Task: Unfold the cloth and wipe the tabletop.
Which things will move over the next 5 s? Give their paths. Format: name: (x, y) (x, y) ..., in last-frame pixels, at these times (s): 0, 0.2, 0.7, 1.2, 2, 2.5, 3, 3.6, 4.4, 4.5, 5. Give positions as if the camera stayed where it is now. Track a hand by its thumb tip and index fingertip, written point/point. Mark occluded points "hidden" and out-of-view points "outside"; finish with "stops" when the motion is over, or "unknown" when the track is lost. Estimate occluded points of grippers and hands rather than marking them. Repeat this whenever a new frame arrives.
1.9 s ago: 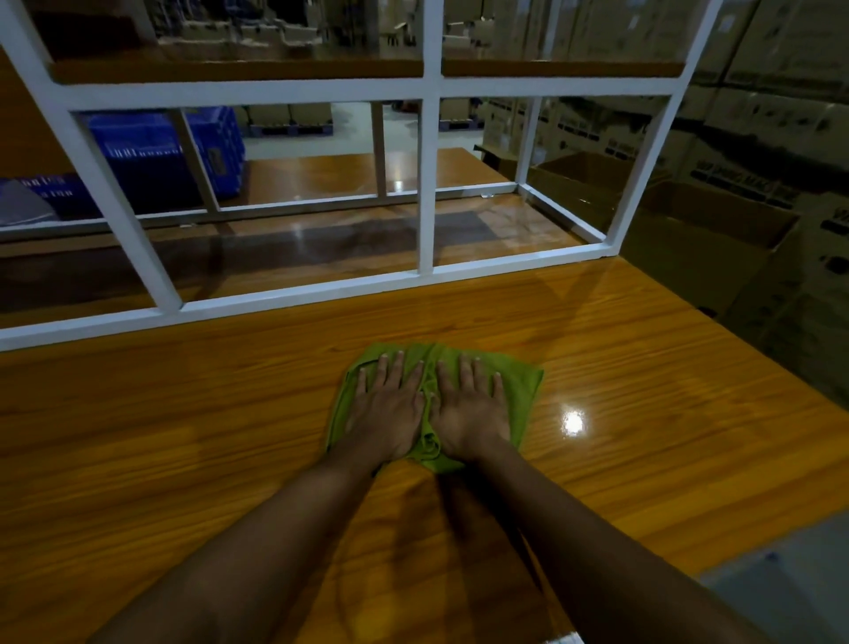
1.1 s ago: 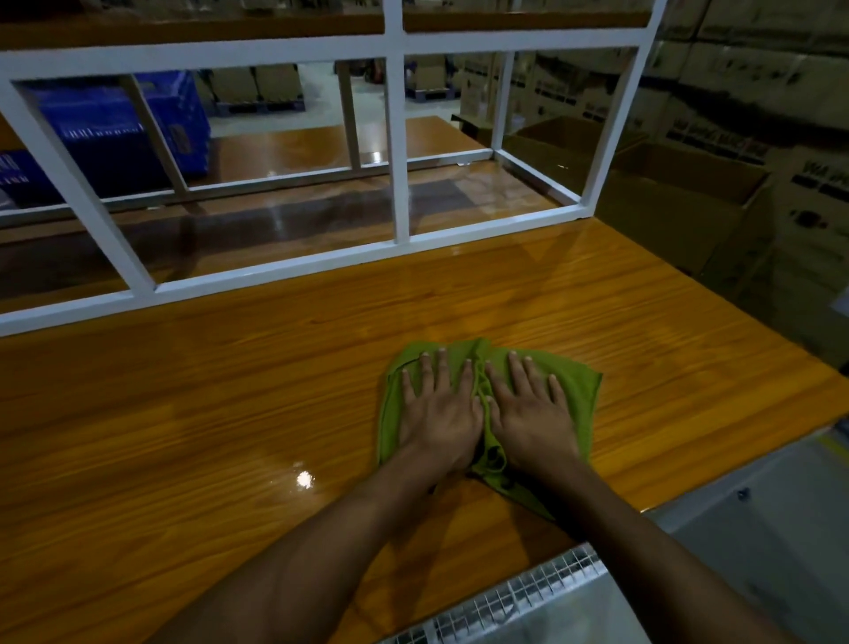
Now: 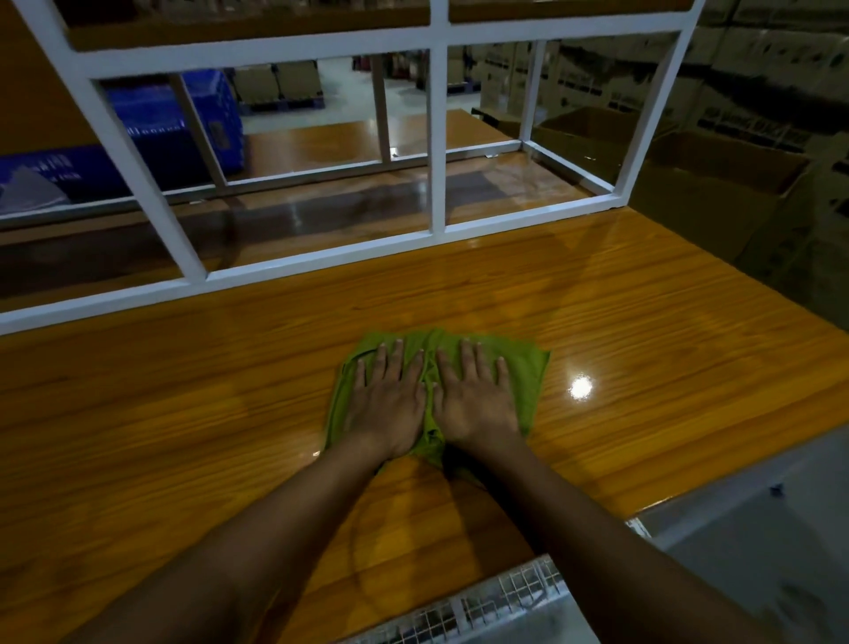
green cloth: (434, 396) (439, 454) (465, 471) (535, 412) (391, 439) (462, 369) (370, 371) (397, 423) (338, 368) (335, 389) (325, 371)
left hand: (427, 381)/(419, 346) (429, 434)/(422, 388) (455, 456)/(443, 414) (526, 382)/(508, 350) (383, 411)/(370, 370) (452, 339)/(437, 312) (357, 360)/(345, 325) (377, 397)/(364, 359) (324, 355)/(313, 333) (316, 371)/(306, 361) (313, 355)/(302, 329)
right hand: (433, 381)/(443, 346) (440, 433)/(447, 390) (465, 447)/(468, 408) (540, 390)/(550, 351) (393, 414)/(404, 374) (459, 346)/(472, 316) (365, 357)/(382, 324) (395, 399)/(404, 357) (338, 356)/(350, 322) (333, 373)/(348, 344) (320, 358)/(326, 326)

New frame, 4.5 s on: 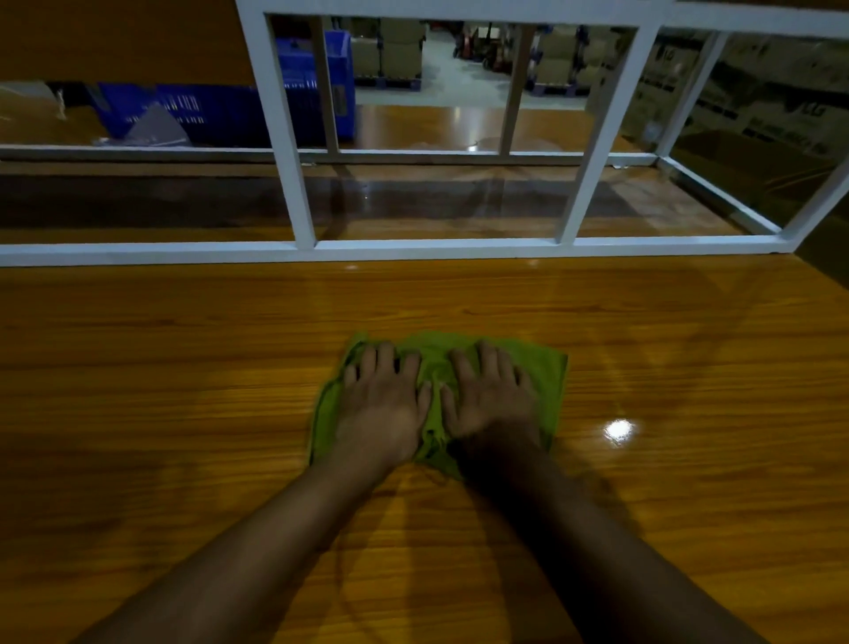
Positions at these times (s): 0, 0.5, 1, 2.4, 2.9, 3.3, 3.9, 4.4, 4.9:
green cloth: (439, 401) (428, 377) (470, 341) (399, 367) (386, 317) (447, 301) (471, 303) (372, 330) (380, 368)
left hand: (427, 379)/(411, 361) (420, 357)/(409, 324) (456, 325)/(447, 294) (384, 355)/(388, 325) (374, 297)/(368, 273) (438, 280)/(422, 258) (460, 282)/(452, 263) (366, 308)/(357, 282) (369, 354)/(376, 317)
right hand: (442, 384)/(457, 352) (429, 362)/(437, 326) (469, 328)/(482, 300) (396, 339)/(415, 315) (383, 299)/(385, 278) (450, 282)/(456, 261) (472, 282)/(492, 263) (373, 307)/(392, 282) (376, 345)/(398, 318)

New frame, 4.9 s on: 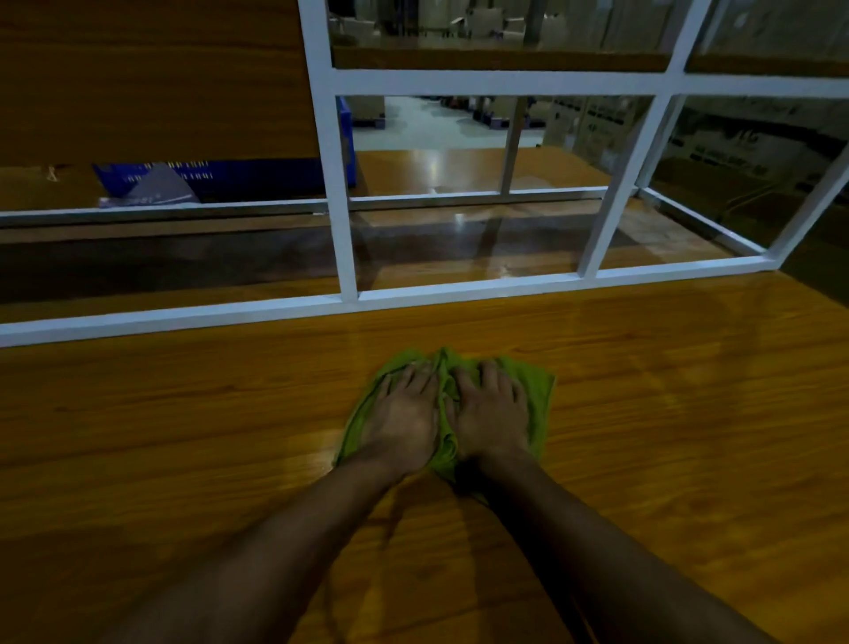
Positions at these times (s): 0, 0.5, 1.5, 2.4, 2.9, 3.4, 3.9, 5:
green cloth: (448, 414) (422, 353) (339, 394) (339, 390) (328, 487) (393, 458) (296, 510) (461, 593)
left hand: (438, 402)/(436, 364) (416, 336)/(413, 310) (334, 374)/(335, 353) (327, 372)/(324, 345) (318, 470)/(315, 422) (379, 435)/(381, 400) (283, 496)/(289, 444) (443, 560)/(439, 496)
right hand: (445, 392)/(457, 362) (421, 337)/(440, 313) (341, 371)/(353, 352) (338, 371)/(347, 342) (328, 466)/(338, 420) (389, 435)/(409, 396) (290, 496)/(315, 443) (458, 555)/(475, 494)

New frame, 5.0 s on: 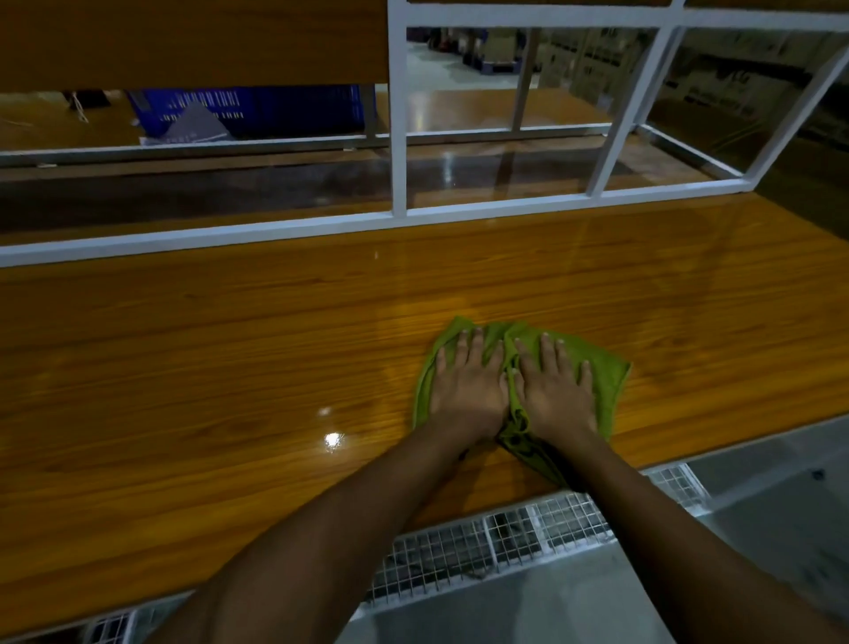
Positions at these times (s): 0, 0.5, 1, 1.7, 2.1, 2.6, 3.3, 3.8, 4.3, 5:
green cloth: (516, 396) (451, 431) (326, 476) (378, 397) (363, 464) (259, 431) (344, 435) (199, 487) (271, 357) (272, 395)
left hand: (504, 372)/(496, 339) (439, 411)/(435, 371) (307, 468)/(315, 416) (366, 376)/(356, 341) (348, 448)/(352, 403) (245, 413)/(238, 375) (324, 412)/(325, 371) (180, 460)/(191, 413) (259, 336)/(248, 307) (256, 377)/(256, 340)
right hand: (513, 371)/(521, 336) (450, 408)/(460, 367) (317, 464)/(338, 416) (377, 377)/(385, 342) (356, 454)/(375, 399) (257, 408)/(267, 367) (337, 410)/(357, 368) (185, 455)/(216, 402) (265, 336)/(276, 306) (265, 371)/(281, 333)

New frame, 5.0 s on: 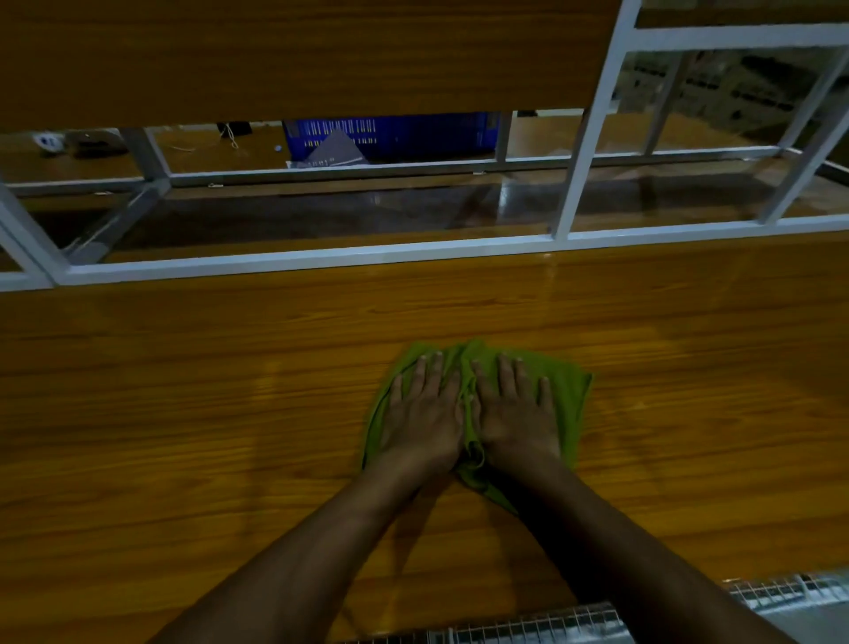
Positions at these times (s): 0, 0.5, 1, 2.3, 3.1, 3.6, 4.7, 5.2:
green cloth: (475, 418) (428, 374) (428, 312) (364, 327) (321, 453) (302, 570) (287, 571) (285, 420)
left hand: (464, 398)/(456, 360) (420, 359)/(411, 328) (417, 294)/(404, 274) (353, 314)/(346, 288) (309, 437)/(302, 397) (283, 555)/(282, 499) (263, 550)/(267, 499) (268, 399)/(256, 362)
right hand: (471, 393)/(478, 355) (425, 359)/(427, 326) (426, 296)/(426, 274) (358, 308)/(372, 285) (315, 435)/(331, 393) (296, 558)/(311, 500) (274, 541)/(301, 504) (281, 395)/(292, 361)

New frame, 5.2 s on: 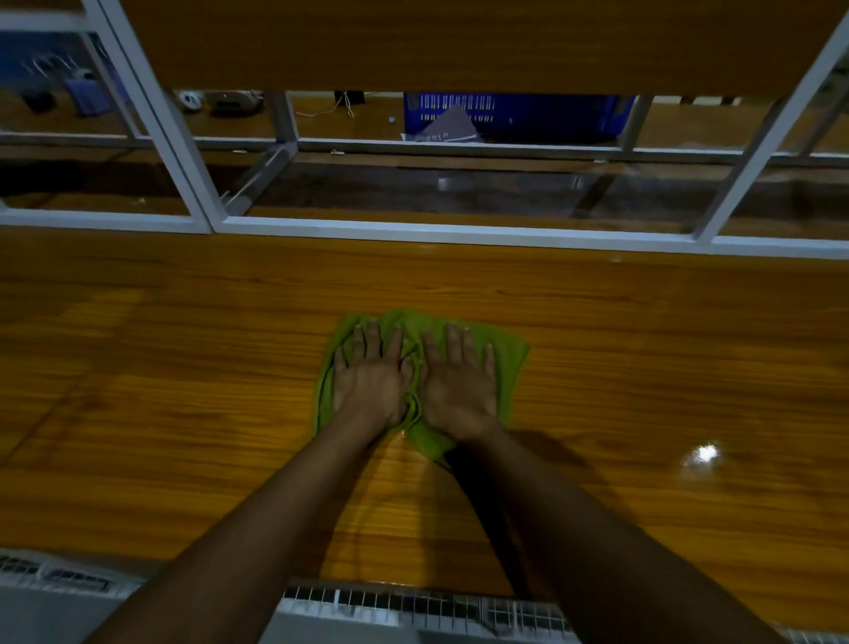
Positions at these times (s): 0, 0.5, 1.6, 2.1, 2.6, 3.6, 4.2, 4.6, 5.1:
green cloth: (418, 384) (485, 438) (431, 334) (460, 298) (465, 343) (442, 294) (540, 291) (502, 288) (368, 285)
left hand: (406, 362)/(394, 326) (471, 409)/(459, 370) (426, 310)/(414, 281) (453, 278)/(443, 256) (455, 328)/(452, 298) (437, 275)/(426, 252) (535, 270)/(527, 248) (494, 271)/(491, 249) (357, 268)/(354, 249)
right hand: (421, 360)/(428, 329) (484, 413)/(498, 371) (430, 310)/(435, 283) (460, 278)/(466, 258) (463, 325)/(477, 297) (444, 274)/(445, 255) (544, 271)/(549, 250) (500, 271)/(510, 251) (363, 267)/(374, 246)

